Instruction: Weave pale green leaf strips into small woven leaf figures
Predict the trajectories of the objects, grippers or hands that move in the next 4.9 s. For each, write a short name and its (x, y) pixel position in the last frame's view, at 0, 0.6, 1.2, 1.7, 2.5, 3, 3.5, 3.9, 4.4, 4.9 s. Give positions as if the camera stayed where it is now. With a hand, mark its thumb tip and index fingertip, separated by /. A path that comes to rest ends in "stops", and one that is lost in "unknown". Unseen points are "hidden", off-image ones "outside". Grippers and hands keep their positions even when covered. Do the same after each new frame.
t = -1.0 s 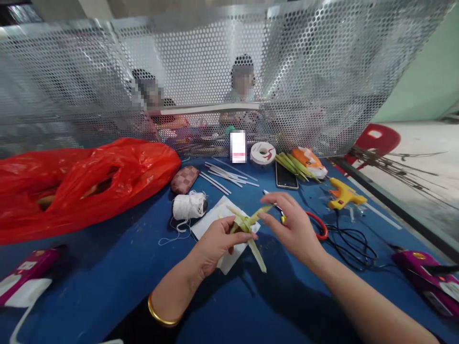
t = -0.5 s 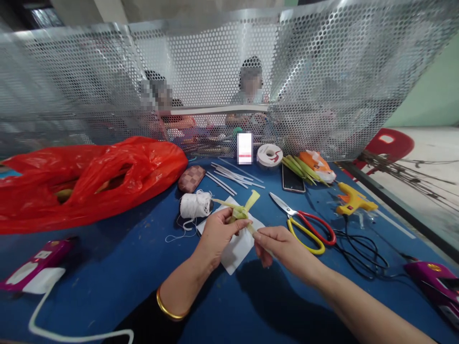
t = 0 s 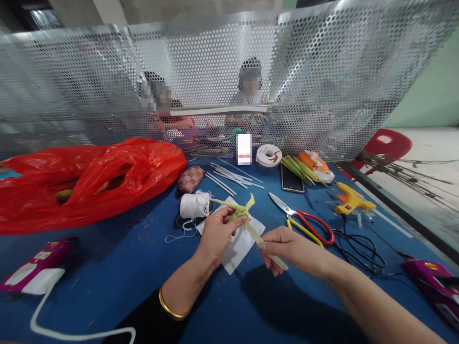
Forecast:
pale green woven leaf strips: (241, 212) (258, 222) (258, 234) (261, 235) (253, 238) (258, 241) (262, 237) (251, 226) (251, 229) (260, 223)
left hand: (251, 217)/(245, 214) (257, 221)/(257, 221) (252, 221)/(252, 225) (248, 212)/(245, 225) (259, 224)/(256, 230) (265, 229)/(261, 237) (271, 238)/(265, 243) (254, 237)/(255, 238) (260, 240)/(260, 242) (255, 238)/(259, 232)
right hand: (253, 247)/(269, 267) (253, 222)/(247, 217) (251, 229)/(257, 231) (255, 223)/(262, 228) (254, 224)/(257, 227) (260, 220)/(262, 223) (264, 212)/(266, 217) (251, 235)/(259, 246) (260, 226)/(256, 226) (257, 227)/(250, 215)

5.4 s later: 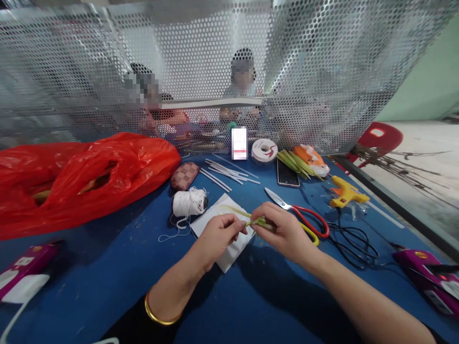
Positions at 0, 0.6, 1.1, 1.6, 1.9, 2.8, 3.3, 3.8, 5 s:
pale green woven leaf strips: (258, 222) (251, 232) (249, 232) (247, 229) (251, 235) (259, 246) (248, 236) (248, 235) (258, 242)
left hand: (251, 221)/(246, 234) (244, 216)/(240, 228) (247, 213)/(244, 231) (250, 220)/(247, 232) (255, 221)/(254, 240) (266, 247)/(259, 261) (258, 224)/(249, 243) (259, 237)/(252, 247) (262, 236)/(262, 246)
right hand: (253, 226)/(251, 227) (249, 235)/(248, 236) (246, 239)/(246, 229) (257, 210)/(259, 217) (252, 221)/(253, 227) (250, 220)/(257, 231) (249, 238)/(262, 247) (253, 236)/(269, 248) (252, 222)/(261, 233)

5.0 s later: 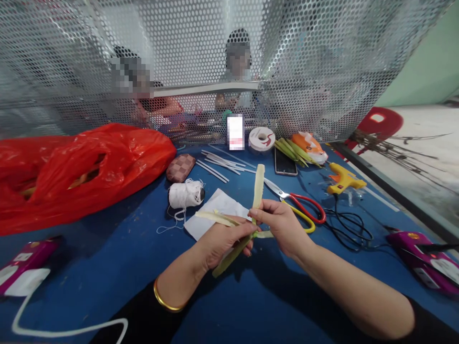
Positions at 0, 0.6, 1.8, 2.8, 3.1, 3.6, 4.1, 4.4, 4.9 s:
pale green woven leaf strips: (254, 230) (253, 236) (239, 205) (243, 217) (242, 220) (241, 216) (242, 212) (242, 211) (253, 223)
left hand: (259, 224)/(258, 233) (267, 234)/(260, 245) (244, 206)/(242, 203) (243, 203)/(240, 215) (241, 206)/(237, 217) (238, 199)/(233, 213) (252, 212)/(249, 215) (246, 210)/(245, 217) (258, 217)/(254, 234)
right hand: (248, 210)/(257, 221) (245, 213)/(254, 222) (241, 226)/(250, 244) (242, 221)/(244, 220) (242, 225)/(244, 225) (243, 223)/(242, 216) (245, 217)/(249, 229) (245, 218)/(247, 233) (252, 208)/(252, 211)

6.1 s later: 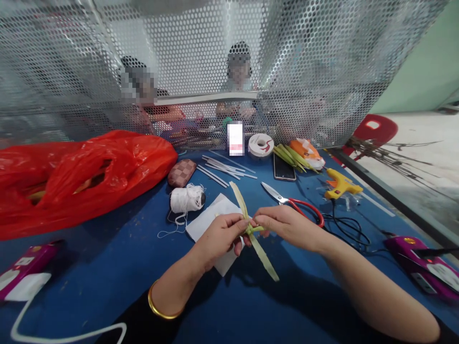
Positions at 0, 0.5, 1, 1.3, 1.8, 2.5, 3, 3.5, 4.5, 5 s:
pale green woven leaf strips: (250, 229) (250, 235) (248, 233) (239, 213) (238, 206) (238, 213) (236, 207) (243, 217) (254, 232) (255, 236)
left hand: (255, 219)/(255, 234) (258, 237)/(256, 245) (255, 239)/(254, 246) (243, 210)/(247, 214) (246, 210)/(243, 202) (242, 212)/(241, 208) (237, 206)/(240, 203) (249, 216)/(245, 215) (260, 228)/(257, 236) (264, 235)/(259, 241)
right hand: (254, 217)/(260, 232) (253, 226)/(259, 237) (253, 222)/(262, 233) (275, 201)/(268, 202) (237, 224)/(240, 242) (237, 240)/(246, 257) (252, 221)/(251, 223) (250, 220)/(257, 232) (250, 213)/(252, 221) (249, 213)/(251, 220)

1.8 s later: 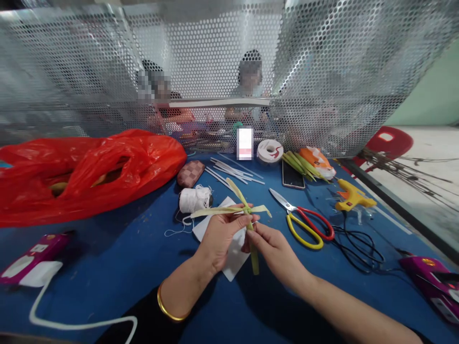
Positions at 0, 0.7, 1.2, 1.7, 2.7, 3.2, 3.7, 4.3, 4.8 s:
pale green woven leaf strips: (247, 210) (247, 217) (245, 211) (251, 221) (262, 237) (263, 242) (256, 229) (254, 225) (253, 224)
left hand: (256, 215)/(252, 207) (251, 216)/(250, 212) (246, 210)/(249, 207) (258, 221)/(253, 220) (268, 234)/(264, 242) (273, 242)/(267, 248) (261, 221)/(251, 232) (264, 224)/(257, 226) (255, 215)/(259, 224)
right hand: (245, 228)/(247, 246) (245, 245)/(254, 263) (261, 226)/(260, 228) (258, 225)/(265, 238) (259, 218)/(260, 226) (259, 218)/(260, 226) (263, 222)/(265, 234) (259, 224)/(267, 235) (263, 215)/(265, 226)

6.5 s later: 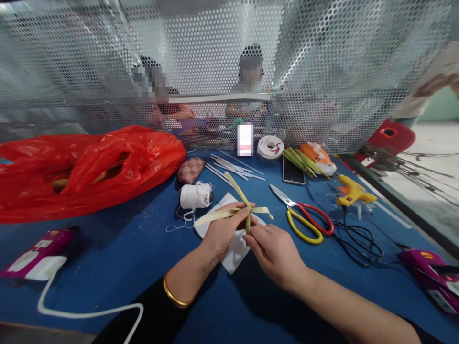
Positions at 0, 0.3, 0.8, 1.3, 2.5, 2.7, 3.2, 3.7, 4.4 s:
pale green woven leaf strips: (249, 210) (250, 211) (252, 217) (246, 206) (254, 228) (248, 223) (242, 215) (252, 221) (257, 221)
left hand: (251, 207)/(253, 206) (253, 208)/(254, 206) (259, 215)/(256, 215) (242, 200)/(251, 204) (259, 222)/(265, 233) (253, 218)/(262, 216) (246, 209)/(252, 205) (260, 218)/(264, 216) (260, 212)/(266, 212)
right hand: (248, 235)/(255, 250) (261, 216)/(261, 214) (255, 226)/(260, 245) (263, 211)/(261, 216) (263, 241)/(258, 241) (261, 246)/(252, 243) (257, 239)/(251, 236) (245, 258)/(242, 259) (261, 208)/(263, 217)

